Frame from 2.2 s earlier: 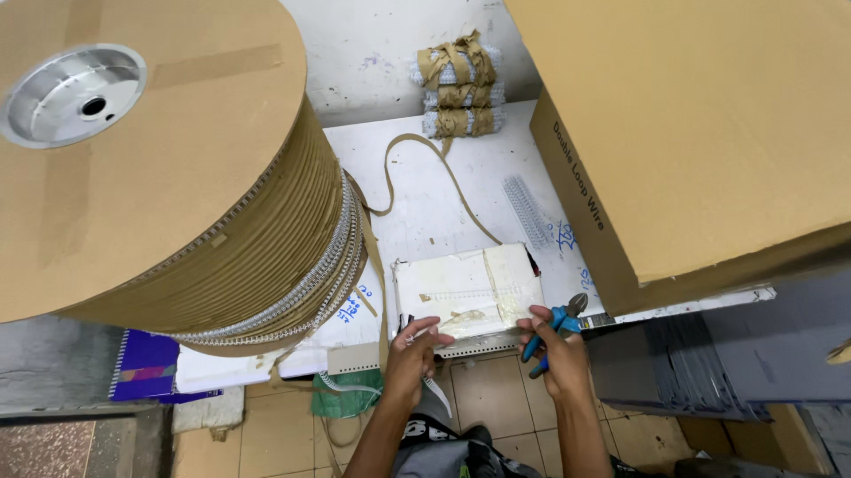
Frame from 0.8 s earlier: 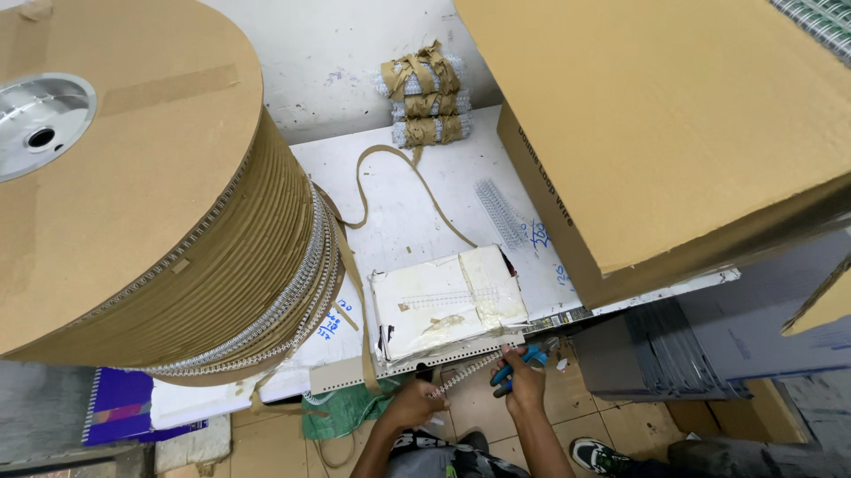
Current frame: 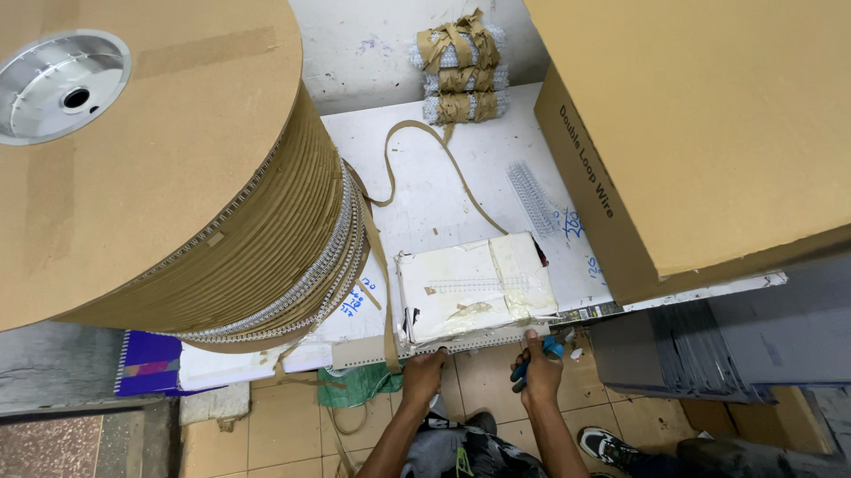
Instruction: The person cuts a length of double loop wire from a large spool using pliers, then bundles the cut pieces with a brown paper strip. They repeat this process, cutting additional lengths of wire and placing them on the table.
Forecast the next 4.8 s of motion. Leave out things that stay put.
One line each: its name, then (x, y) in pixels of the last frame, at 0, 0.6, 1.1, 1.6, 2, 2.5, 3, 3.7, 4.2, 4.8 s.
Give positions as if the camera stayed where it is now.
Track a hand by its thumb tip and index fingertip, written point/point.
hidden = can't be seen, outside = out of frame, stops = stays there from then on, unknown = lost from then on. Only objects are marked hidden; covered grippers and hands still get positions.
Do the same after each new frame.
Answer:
blue-handled cutting pliers: (545, 349) (463, 365) (510, 365) (542, 350) (561, 347) (545, 326) (545, 348) (544, 346) (542, 355) (468, 371)
long strand of double loop wire: (459, 348) (442, 399) (452, 398) (451, 390) (436, 384) (437, 366) (481, 357) (456, 352) (447, 354) (443, 401)
cut length of double loop wire: hidden hidden (480, 345) (492, 343) (494, 347) (473, 315) hidden hidden hidden hidden
left hand: (446, 357)/(441, 375) (448, 364)/(453, 369) (459, 352)/(457, 359) (457, 349)/(454, 350) (453, 360)/(458, 357) (444, 308)/(447, 299) (484, 385)/(476, 394) (438, 361)/(431, 380) (446, 356)/(439, 374) (446, 362)/(452, 361)
right hand: (533, 338)/(530, 356) (456, 380)/(461, 378) (488, 372)/(496, 395) (535, 328)/(531, 340) (543, 342)/(543, 342) (514, 328)/(513, 322) (521, 342)/(530, 348) (523, 339)/(538, 355) (525, 343)/(537, 355) (461, 387)/(465, 386)

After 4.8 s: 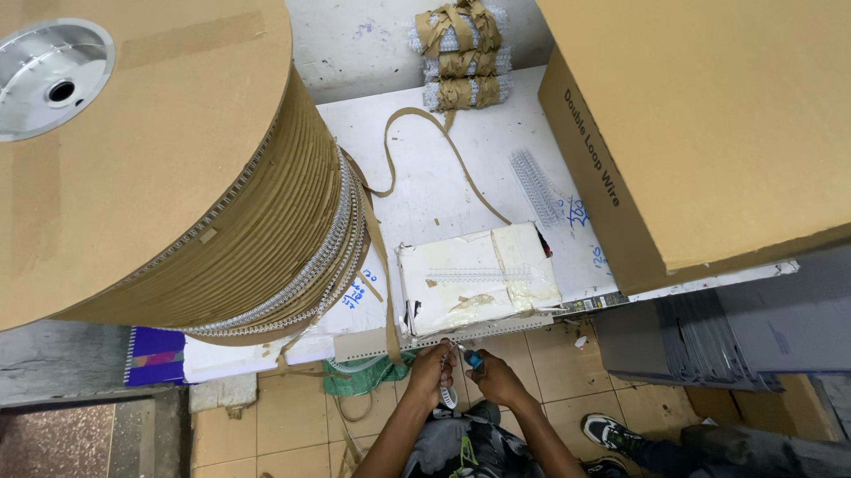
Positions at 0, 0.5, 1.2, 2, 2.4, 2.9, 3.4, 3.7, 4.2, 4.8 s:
blue-handled cutting pliers: (472, 360) (469, 354) (501, 353) (551, 337) (565, 339) (552, 295) (513, 342) (551, 347) (552, 341) (473, 360)
long strand of double loop wire: (447, 390) (447, 389) (453, 388) (459, 381) (451, 363) (431, 350) (470, 377) (490, 356) (443, 351) (446, 394)
cut length of double loop wire: hidden hidden (487, 332) (496, 329) (503, 342) (479, 283) hidden hidden hidden hidden
left hand: (450, 352)/(455, 351) (450, 353)/(455, 353) (456, 342)/(455, 348) (461, 346)/(461, 342) (472, 357)/(476, 357) (437, 304)/(439, 280) (504, 318)/(518, 337) (488, 395)/(484, 395) (443, 352)/(435, 377) (449, 352)/(455, 358)
right hand: (465, 377)/(469, 375) (463, 371)/(460, 361) (477, 357)/(488, 380) (537, 320)/(536, 326) (546, 340)/(546, 343) (537, 300)/(531, 294) (488, 363)/(495, 366) (528, 343)/(533, 343) (533, 334)/(542, 342) (466, 377)/(467, 368)

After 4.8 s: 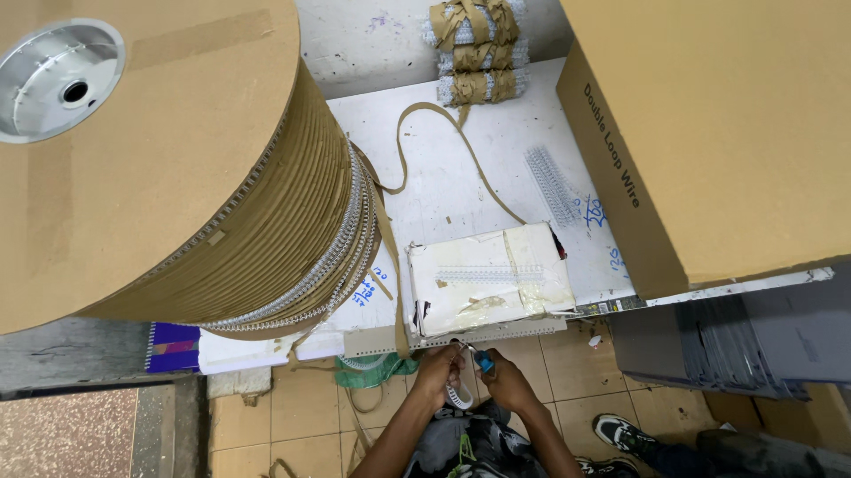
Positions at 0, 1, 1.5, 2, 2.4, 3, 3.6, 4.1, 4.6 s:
blue-handled cutting pliers: (483, 360) (530, 350) (563, 343) (576, 315) (579, 315) (566, 300) (545, 311) (545, 341) (558, 343)
long strand of double loop wire: (455, 393) (467, 387) (472, 386) (446, 363) (444, 359) (449, 355) (449, 358) (491, 356) (476, 339)
cut length of double loop wire: hidden (504, 334) (512, 333) (495, 305) (489, 290) (486, 281) hidden hidden hidden
left hand: (459, 352)/(465, 358) (470, 343)/(473, 340) (472, 349)/(473, 348) (457, 313)/(462, 302) (452, 306)/(452, 301) (445, 297)/(455, 296) (459, 302)/(472, 299) (503, 370)/(498, 373) (458, 352)/(451, 379)
right hand: (475, 376)/(477, 368) (509, 346)/(506, 373) (549, 330)/(550, 334) (554, 312)/(551, 312) (559, 309)/(551, 309) (546, 296)/(544, 295) (518, 317)/(518, 315) (520, 342)/(529, 345) (538, 335)/(553, 343)

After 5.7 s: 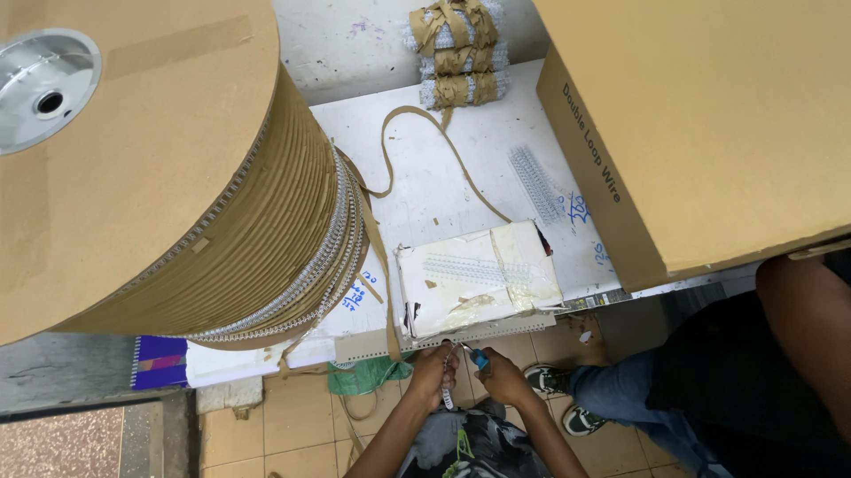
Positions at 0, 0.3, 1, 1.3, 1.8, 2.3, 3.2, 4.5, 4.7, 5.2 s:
blue-handled cutting pliers: (477, 358) (471, 358) (537, 345) (546, 341) (556, 340) (556, 342) (536, 306) (560, 362) (570, 354) (584, 327)
long strand of double loop wire: (447, 392) (448, 393) (457, 393) (461, 388) (454, 392) (452, 393) (431, 353) (536, 361) (541, 355) (551, 331)
bunch of cut wire lengths: (476, 270) (476, 270) (476, 270) (476, 270) (476, 270) (476, 270) (476, 270) (487, 216) (503, 193) (531, 178)
cut length of double loop wire: hidden hidden (493, 335) (498, 333) (498, 339) (495, 351) (472, 286) hidden hidden hidden
left hand: (453, 352)/(459, 360) (454, 355)/(455, 361) (463, 348)/(465, 347) (459, 344)/(459, 341) (457, 354)/(455, 354) (459, 349)/(467, 352) (434, 297)/(440, 287) (495, 218)/(496, 226) (504, 168)/(506, 169) (534, 176)/(534, 181)
right hand: (476, 377)/(475, 367) (473, 376)/(472, 374) (529, 331)/(526, 342) (539, 322)/(536, 330) (538, 345)/(536, 345) (539, 354)/(535, 352) (517, 312)/(510, 297) (537, 369)/(531, 366) (544, 356)/(537, 355) (557, 326)/(550, 330)

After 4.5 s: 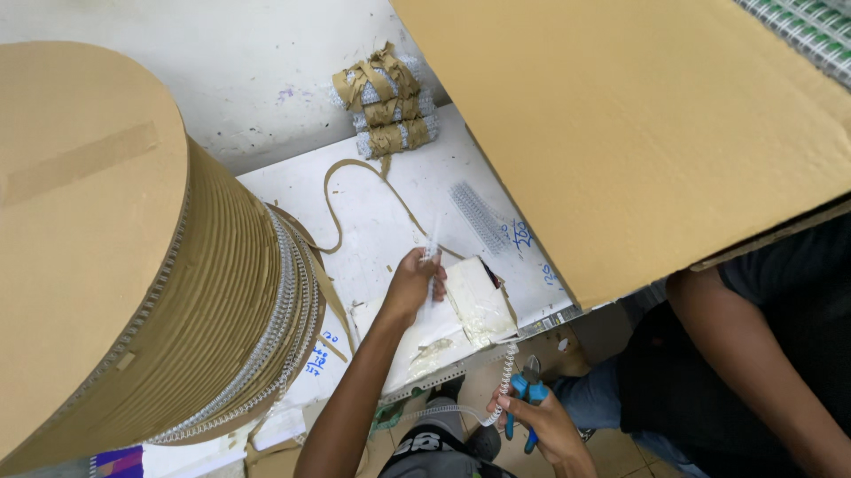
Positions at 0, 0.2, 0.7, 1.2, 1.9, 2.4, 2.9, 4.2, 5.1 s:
blue-handled cutting pliers: (525, 390) (533, 380) (541, 351) (544, 356) (542, 353) (552, 374) (515, 372) (442, 402) (514, 371)
long strand of double loop wire: (503, 393) (507, 386) (512, 360) (521, 355) (527, 331) (503, 387) (446, 383) (423, 436) (434, 430)
bunch of cut wire lengths: (432, 259) (446, 232) (472, 212) (469, 206) (472, 221) stops
left hand: (439, 260)/(442, 268) (442, 208)/(444, 209) (473, 211)/(475, 214) (504, 231)/(516, 210) (532, 348)/(520, 317) (482, 420)/(479, 437) (421, 404)/(419, 432) (429, 403)/(431, 409) (433, 387)/(434, 385)
right hand: (504, 402)/(499, 399) (510, 387)/(504, 386) (517, 355)/(512, 360) (521, 356)/(522, 358) (523, 363)/(523, 370) (540, 363)/(543, 371) (497, 365)/(495, 369) (437, 418)/(442, 419) (510, 348)/(507, 355)

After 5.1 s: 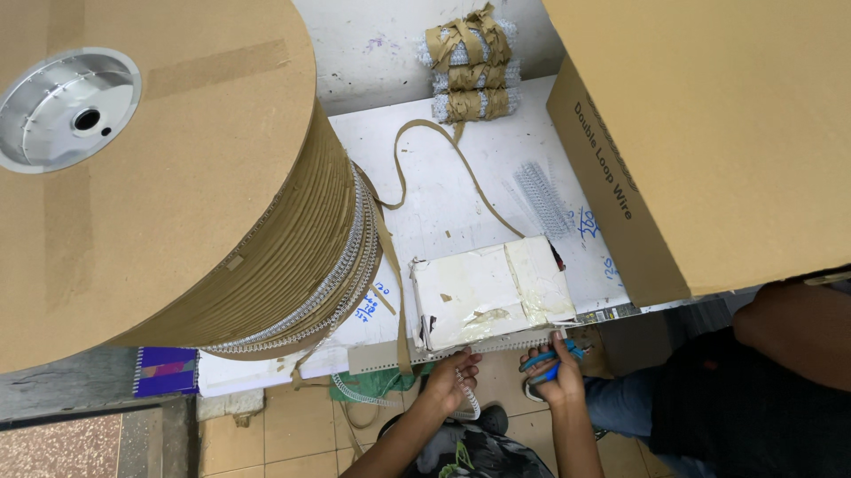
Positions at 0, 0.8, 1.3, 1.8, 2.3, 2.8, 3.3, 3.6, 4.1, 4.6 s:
blue-handled cutting pliers: (557, 356) (572, 343) (556, 356) (562, 357) (482, 374) (479, 372) (522, 372) (560, 352) (592, 324) (567, 291)
long strand of double loop wire: (468, 396) (450, 376) (498, 363) (481, 352) (453, 407) (455, 407) (465, 405) (463, 399) (453, 358) (462, 380)
cut length of double loop wire: (512, 344) (505, 324) (480, 280) stops
cut length of double loop wire: hidden hidden hidden hidden hidden hidden (506, 346) (510, 342) (515, 327) (492, 298)
left hand: (473, 356)/(473, 354) (464, 337)/(474, 340) (491, 400)/(483, 409) (463, 359)/(454, 388) (462, 366)/(466, 364) (465, 368)/(467, 369) (478, 350)/(475, 362) (476, 356)/(472, 354) (480, 347)/(488, 344) (470, 323)/(473, 311)
right hand: (556, 333)/(553, 339) (542, 351)/(543, 354) (536, 346)/(546, 355) (541, 347)/(556, 356) (486, 395)/(482, 384) (475, 389)/(476, 384) (500, 371)/(505, 401) (549, 330)/(547, 345) (571, 317)/(572, 323) (551, 287)/(545, 288)

